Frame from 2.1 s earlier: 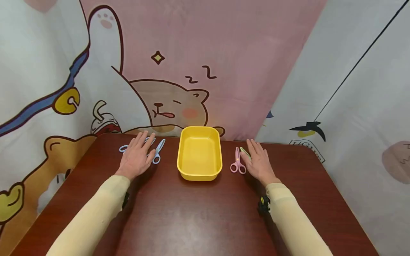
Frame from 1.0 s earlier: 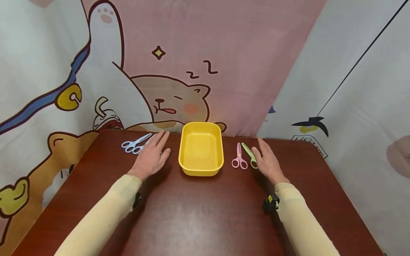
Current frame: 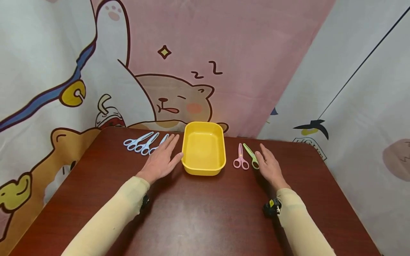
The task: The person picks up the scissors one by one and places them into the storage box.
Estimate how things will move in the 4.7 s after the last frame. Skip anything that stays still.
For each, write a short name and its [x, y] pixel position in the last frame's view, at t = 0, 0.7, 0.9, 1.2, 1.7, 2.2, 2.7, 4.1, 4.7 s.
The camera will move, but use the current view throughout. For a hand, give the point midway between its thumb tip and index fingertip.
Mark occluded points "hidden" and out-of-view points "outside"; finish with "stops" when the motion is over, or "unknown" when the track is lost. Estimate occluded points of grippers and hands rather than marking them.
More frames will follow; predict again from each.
left hand: [184, 144] [188, 152] [188, 153] [189, 154] [190, 156] stops
right hand: [264, 148] [266, 153] [266, 154] [263, 157] [262, 161] stops

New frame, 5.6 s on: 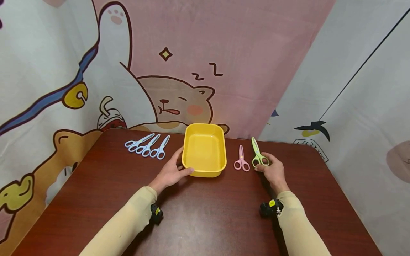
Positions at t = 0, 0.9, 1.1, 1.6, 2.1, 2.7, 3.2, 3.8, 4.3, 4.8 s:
green scissors: [258, 153] [256, 150] [256, 149] [253, 146] [251, 144] [247, 143] [243, 141] [239, 139] [235, 137] [232, 135]
right hand: [264, 160] [262, 157] [262, 156] [259, 154] [257, 151] [253, 150] [249, 147] [245, 145] [240, 143] [236, 141]

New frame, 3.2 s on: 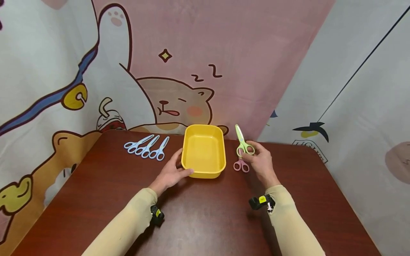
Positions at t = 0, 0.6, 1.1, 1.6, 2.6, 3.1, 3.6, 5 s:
green scissors: [243, 142] [239, 140] [235, 138] [231, 136] [226, 131] [221, 131] [217, 130] [210, 135]
right hand: [248, 148] [244, 146] [240, 144] [236, 142] [230, 137] [226, 136] [221, 135] [214, 138]

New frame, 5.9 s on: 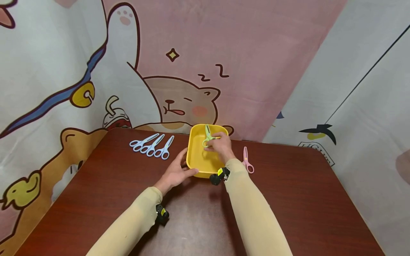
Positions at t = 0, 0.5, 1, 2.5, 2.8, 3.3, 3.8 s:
green scissors: [209, 137] [206, 139] [203, 142] [198, 148] stops
right hand: [213, 139] [210, 142] [209, 144] [204, 151] [204, 152] [204, 150] [206, 147]

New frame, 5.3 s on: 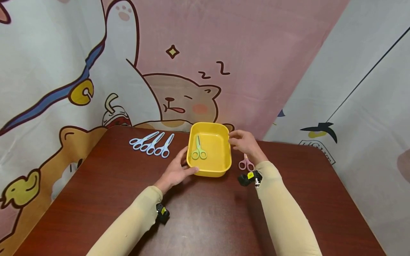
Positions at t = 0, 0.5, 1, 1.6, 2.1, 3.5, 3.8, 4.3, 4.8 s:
right hand: [233, 138] [241, 140] [249, 144] [254, 152] [255, 159] [248, 162] stops

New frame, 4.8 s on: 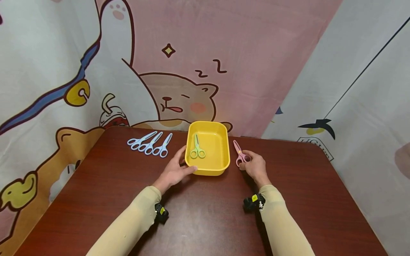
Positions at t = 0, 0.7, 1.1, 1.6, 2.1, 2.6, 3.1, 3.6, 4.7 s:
pink scissors: [240, 154] [242, 152] [244, 150] [244, 148] [244, 148] [244, 147] [242, 144] [240, 142] [234, 138]
right hand: [246, 159] [246, 158] [247, 155] [247, 154] [248, 153] [248, 151] [246, 149] [244, 146] [237, 143]

